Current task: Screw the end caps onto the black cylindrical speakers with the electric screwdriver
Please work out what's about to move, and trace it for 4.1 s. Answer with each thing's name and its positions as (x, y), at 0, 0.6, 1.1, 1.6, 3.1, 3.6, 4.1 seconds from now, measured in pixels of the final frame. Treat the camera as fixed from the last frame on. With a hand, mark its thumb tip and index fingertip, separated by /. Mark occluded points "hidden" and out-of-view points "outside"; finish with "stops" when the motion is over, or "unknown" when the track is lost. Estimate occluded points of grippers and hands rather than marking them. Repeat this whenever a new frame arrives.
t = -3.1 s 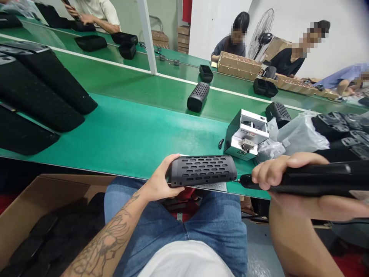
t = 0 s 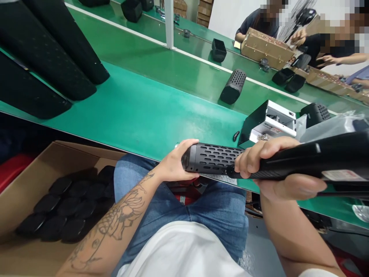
black electric screwdriver: (306, 162) (309, 162) (327, 132) (304, 168) (303, 163) (338, 130) outside
black perforated cylindrical speaker: (213, 159) (216, 160) (220, 159) (215, 160) (214, 160) (222, 163) (217, 155)
left hand: (197, 175)/(199, 142) (197, 175)/(199, 142) (198, 175)/(199, 142) (198, 175)/(199, 141) (203, 178)/(196, 147) (215, 205)/(243, 202) (217, 170)/(221, 142)
right hand: (323, 188)/(265, 155) outside/(300, 141) (351, 121)/(315, 125) unknown

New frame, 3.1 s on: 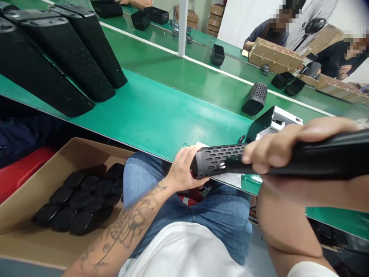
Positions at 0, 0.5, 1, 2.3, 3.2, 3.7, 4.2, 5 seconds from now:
black electric screwdriver: (303, 156) (345, 136) outside (330, 165) (325, 162) (321, 159) (302, 157) hidden
black perforated cylindrical speaker: (220, 161) (228, 164) (222, 157) (221, 157) (227, 159) (225, 158) (225, 159) (229, 161)
left hand: (209, 178)/(203, 148) (220, 205)/(248, 203) (222, 171)/(228, 144) (224, 172)/(226, 145) (223, 176)/(231, 147) (219, 173)/(230, 147) stops
right hand: outside/(302, 137) (356, 130)/(324, 131) outside (325, 186)/(294, 162) unknown

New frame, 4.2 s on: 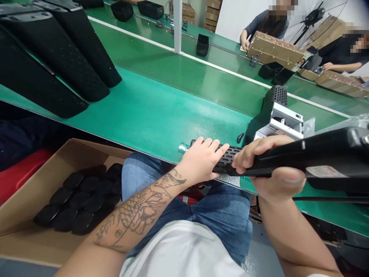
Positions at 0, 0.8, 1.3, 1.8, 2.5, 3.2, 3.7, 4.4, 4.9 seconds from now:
black electric screwdriver: (300, 158) hidden hidden (274, 158) (231, 151) (220, 153) (231, 145) (236, 141) (221, 140)
black perforated cylindrical speaker: (223, 158) (232, 156) (259, 144) (205, 158) (186, 156) (180, 156) (192, 153) (196, 65) (223, 58)
left hand: (218, 171)/(227, 146) (219, 172)/(228, 147) (210, 171)/(211, 136) (206, 176)/(206, 142) (207, 177)/(206, 143) (207, 176)/(203, 138) (204, 181)/(206, 145) (185, 107)/(167, 88) (208, 87)/(199, 69)

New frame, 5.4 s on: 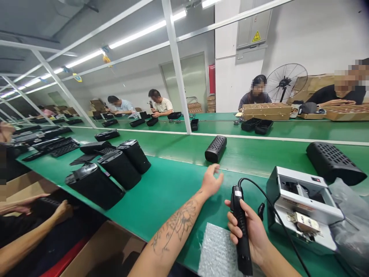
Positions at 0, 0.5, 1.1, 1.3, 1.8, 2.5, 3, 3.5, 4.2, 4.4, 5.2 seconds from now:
black electric screwdriver: (240, 229) (239, 225) (237, 226) (236, 227) (238, 224) (239, 220) (236, 226) stops
left hand: (221, 175)/(219, 166) (221, 210)/(226, 202) (223, 216)/(227, 206) (225, 217)/(227, 207) (226, 221)/(229, 210) stops
right hand: (237, 200)/(226, 202) (237, 201)/(227, 204) (234, 201)/(228, 205) (233, 203)/(228, 206) (232, 208)/(229, 208) (233, 209)/(229, 208) (232, 206)/(228, 207) stops

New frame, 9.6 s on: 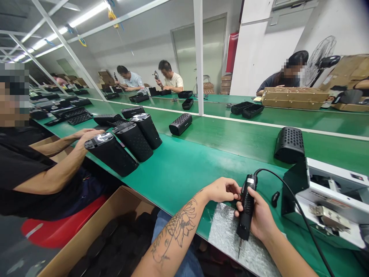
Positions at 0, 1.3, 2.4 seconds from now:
black electric screwdriver: (247, 208) hidden outside
black perforated cylindrical speaker: (181, 124) (186, 122) (248, 240)
left hand: (233, 200)/(239, 195) (186, 135)/(171, 127) (213, 238)/(215, 197)

